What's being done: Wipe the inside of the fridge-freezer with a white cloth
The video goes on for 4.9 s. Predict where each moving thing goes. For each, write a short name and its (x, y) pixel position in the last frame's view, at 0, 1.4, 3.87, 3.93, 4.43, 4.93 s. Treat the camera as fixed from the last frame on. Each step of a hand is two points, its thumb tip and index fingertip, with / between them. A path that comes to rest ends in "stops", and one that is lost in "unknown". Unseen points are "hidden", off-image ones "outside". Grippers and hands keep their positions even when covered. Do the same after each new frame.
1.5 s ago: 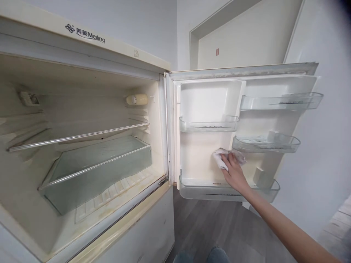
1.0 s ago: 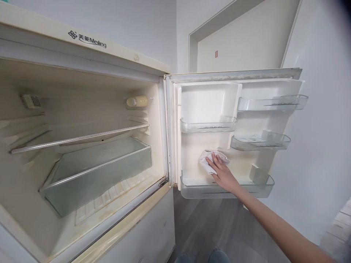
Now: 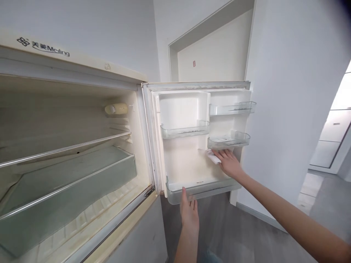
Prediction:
white cloth: (216, 156) (225, 167) (220, 174) (218, 177) (181, 188) (173, 191)
left hand: (183, 191)/(182, 192) (177, 191)/(172, 195) (167, 200)/(168, 195) (165, 200)/(166, 195) (167, 199)/(162, 193) unknown
right hand: (220, 161)/(213, 152) (217, 160)/(222, 153) (222, 174)/(225, 177) (221, 176)/(224, 178) (183, 186)/(185, 189) (170, 191)/(176, 198)

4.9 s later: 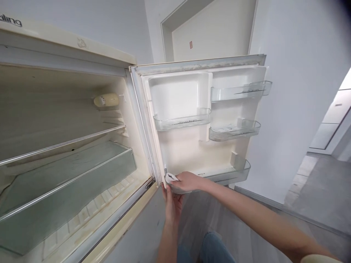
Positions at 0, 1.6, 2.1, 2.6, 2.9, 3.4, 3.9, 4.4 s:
white cloth: (173, 182) hidden (250, 173) (226, 179) (189, 186) (184, 194) (228, 178) (241, 177)

